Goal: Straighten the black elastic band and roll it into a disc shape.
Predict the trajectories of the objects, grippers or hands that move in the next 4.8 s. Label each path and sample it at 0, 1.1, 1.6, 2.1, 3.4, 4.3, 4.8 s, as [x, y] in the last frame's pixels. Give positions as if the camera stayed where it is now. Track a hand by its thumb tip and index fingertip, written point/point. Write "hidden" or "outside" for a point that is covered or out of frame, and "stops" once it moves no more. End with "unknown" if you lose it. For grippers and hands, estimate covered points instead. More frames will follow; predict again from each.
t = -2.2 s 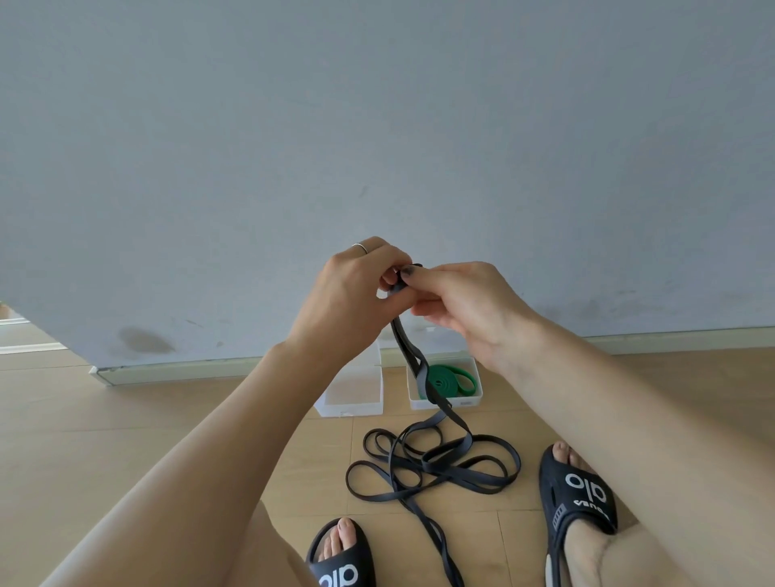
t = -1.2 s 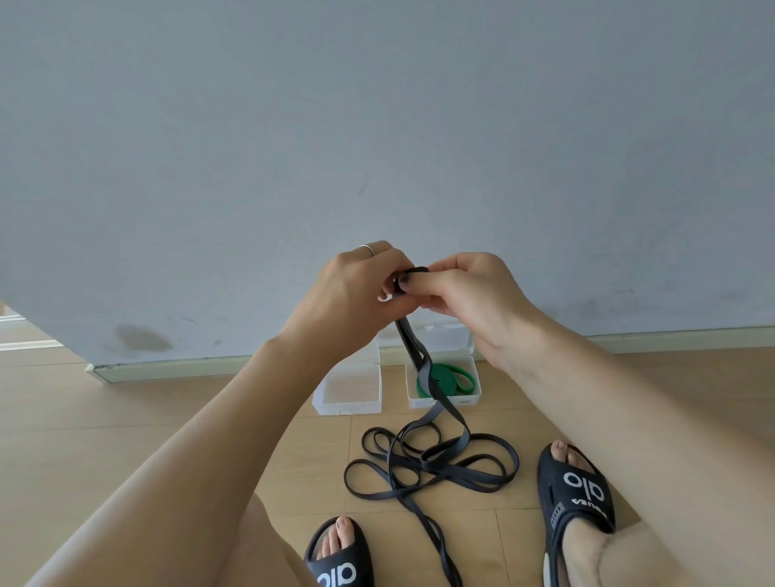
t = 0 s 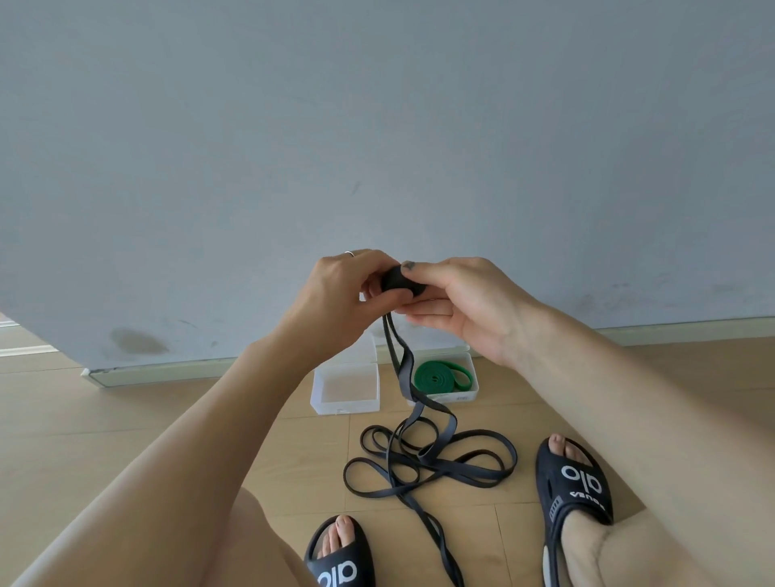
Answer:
wide black elastic band: [406, 363] [406, 350] [402, 347] [397, 349] [400, 339] [393, 278] [387, 314]
left hand: [402, 291]/[400, 281] [405, 278]/[408, 268] [401, 280]/[398, 270] [409, 283]/[397, 279] [401, 281]/[396, 269] [380, 283]/[387, 284] [389, 288]/[416, 325]
right hand: [404, 271]/[403, 284] [394, 277]/[399, 283] [405, 265]/[392, 276] [399, 272]/[396, 278] [410, 260]/[393, 270] [400, 253]/[377, 314] [388, 336]/[408, 312]

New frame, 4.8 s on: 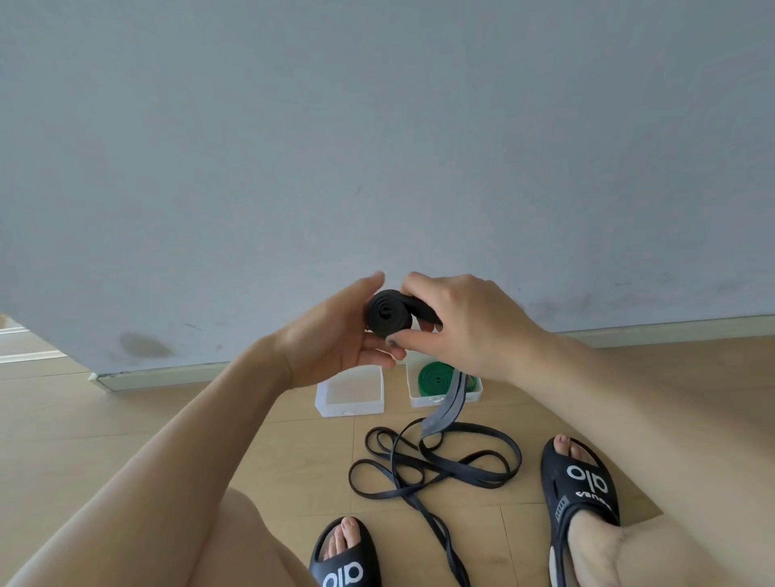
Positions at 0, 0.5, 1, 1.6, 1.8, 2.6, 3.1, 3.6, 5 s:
wide black elastic band: [390, 313] [388, 331] [386, 297] [398, 290] [397, 311] [411, 326] [403, 329] [416, 331] [412, 340]
left hand: [392, 288]/[418, 324] [401, 308]/[397, 333] [388, 270]/[389, 302] [397, 270]/[407, 281] [411, 321]/[409, 308] [414, 310]/[410, 310] [409, 308]/[407, 308] [415, 315]/[413, 319] [417, 322]/[417, 322]
right hand: [391, 335]/[411, 312] [438, 307]/[443, 303] [429, 304]/[424, 278] [412, 279]/[392, 284] [407, 312]/[404, 323] [404, 286]/[390, 319] [403, 288]/[391, 322] [408, 290]/[389, 320] [399, 300]/[390, 336]

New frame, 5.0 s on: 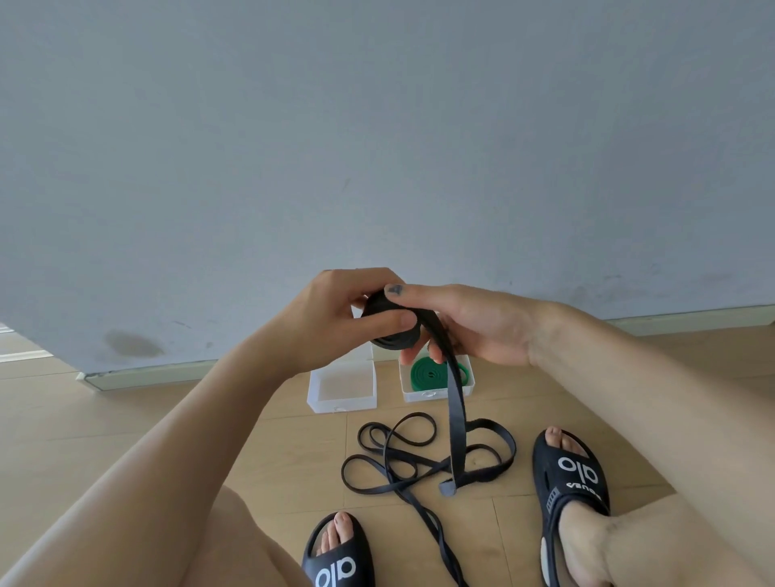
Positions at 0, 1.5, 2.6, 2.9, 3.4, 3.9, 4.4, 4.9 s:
wide black elastic band: [400, 333] [406, 342] [399, 336] [401, 332] [408, 341] [401, 334] [386, 339] [376, 324]
left hand: [404, 315]/[405, 315] [406, 325]/[409, 317] [399, 321]/[404, 307] [397, 313]/[402, 303] [404, 324]/[407, 311] [403, 312]/[409, 307] [388, 319]/[394, 312] [377, 303]/[384, 299]
right hand: [386, 293]/[378, 330] [392, 303]/[393, 335] [399, 302]/[383, 328] [399, 296]/[379, 318] [391, 305]/[387, 333] [392, 293]/[382, 328] [404, 296]/[404, 318] [401, 300]/[390, 318]

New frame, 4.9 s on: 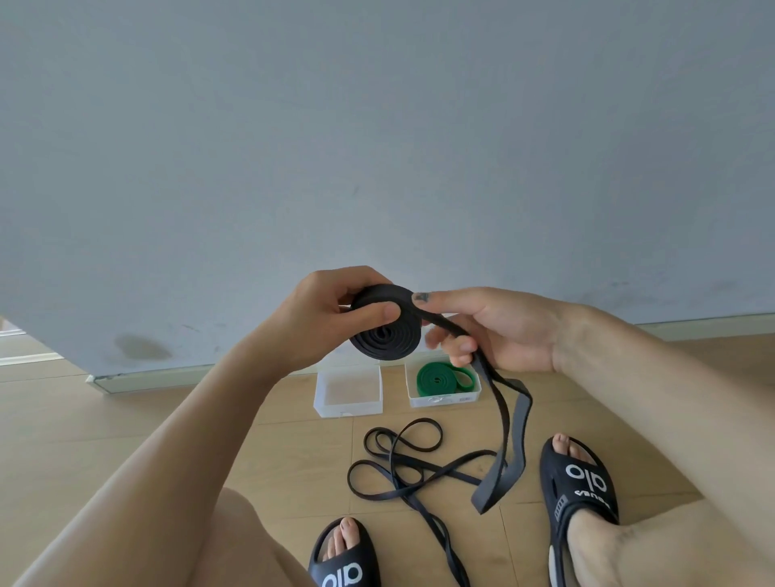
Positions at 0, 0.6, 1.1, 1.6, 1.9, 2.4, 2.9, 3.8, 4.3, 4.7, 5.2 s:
wide black elastic band: [387, 329] [408, 341] [409, 342] [404, 346] [402, 342] [401, 345] [408, 349] [403, 347] [393, 344] [399, 350] [392, 345]
left hand: [388, 309]/[396, 304] [416, 318]/[417, 312] [415, 318]/[418, 314] [412, 326]/[415, 315] [410, 321]/[413, 314] [412, 326]/[414, 314] [417, 331]/[416, 323] [419, 325]/[416, 319] [404, 320]/[406, 314] [412, 323]/[416, 322] [405, 321]/[407, 315]
right hand: [413, 306]/[402, 323] [399, 302]/[394, 341] [410, 308]/[395, 340] [413, 309]/[398, 334] [407, 304]/[388, 335] [414, 303]/[396, 329] [401, 308]/[396, 346] [406, 304]/[397, 347] [411, 312]/[396, 340] [408, 310]/[396, 344] [409, 303]/[392, 334]

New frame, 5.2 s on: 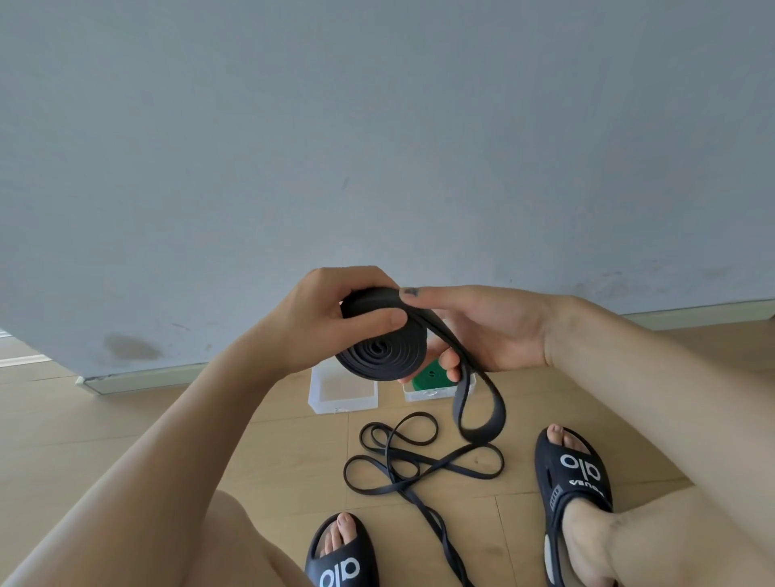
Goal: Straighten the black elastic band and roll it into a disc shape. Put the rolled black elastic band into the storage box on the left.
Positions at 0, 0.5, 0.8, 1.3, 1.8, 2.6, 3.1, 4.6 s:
wide black elastic band: [383, 341] [389, 350] [365, 332] [352, 313] [351, 283] [340, 294] [350, 368] [342, 384]
left hand: [396, 316]/[398, 310] [408, 330]/[405, 323] [387, 300]/[385, 298] [355, 263]/[367, 280] [335, 239]/[359, 257] [316, 278]/[333, 290] [332, 365]/[319, 361] [335, 392]/[324, 389]
right hand: [400, 298]/[383, 330] [384, 310]/[382, 345] [396, 275]/[409, 321] [395, 288]/[401, 284] [400, 270]/[385, 257] [365, 279]/[369, 281] [373, 354]/[371, 362] [359, 383]/[368, 376]

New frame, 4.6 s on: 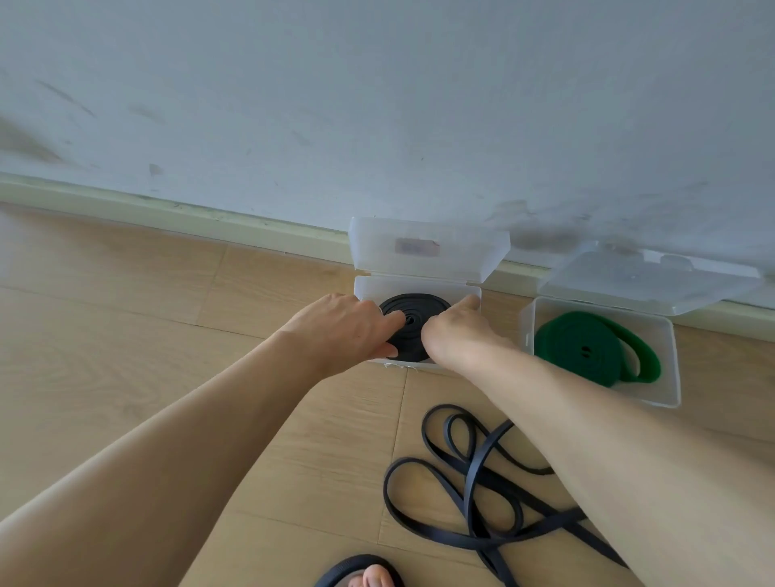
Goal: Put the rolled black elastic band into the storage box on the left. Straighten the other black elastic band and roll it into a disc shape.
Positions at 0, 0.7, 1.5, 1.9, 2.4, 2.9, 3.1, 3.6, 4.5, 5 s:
narrow black elastic band: [478, 526] [478, 526] [478, 526] [478, 526] [478, 526] outside hidden hidden hidden hidden
left hand: [396, 338]/[376, 324] [397, 341]/[373, 319] [403, 332]/[398, 313] [408, 339]/[375, 323] [459, 434]/[454, 414] outside unknown
right hand: [442, 329]/[457, 315] [456, 342]/[460, 342] [448, 326]/[452, 314] [445, 322]/[459, 309] [522, 452]/[481, 422] outside unknown

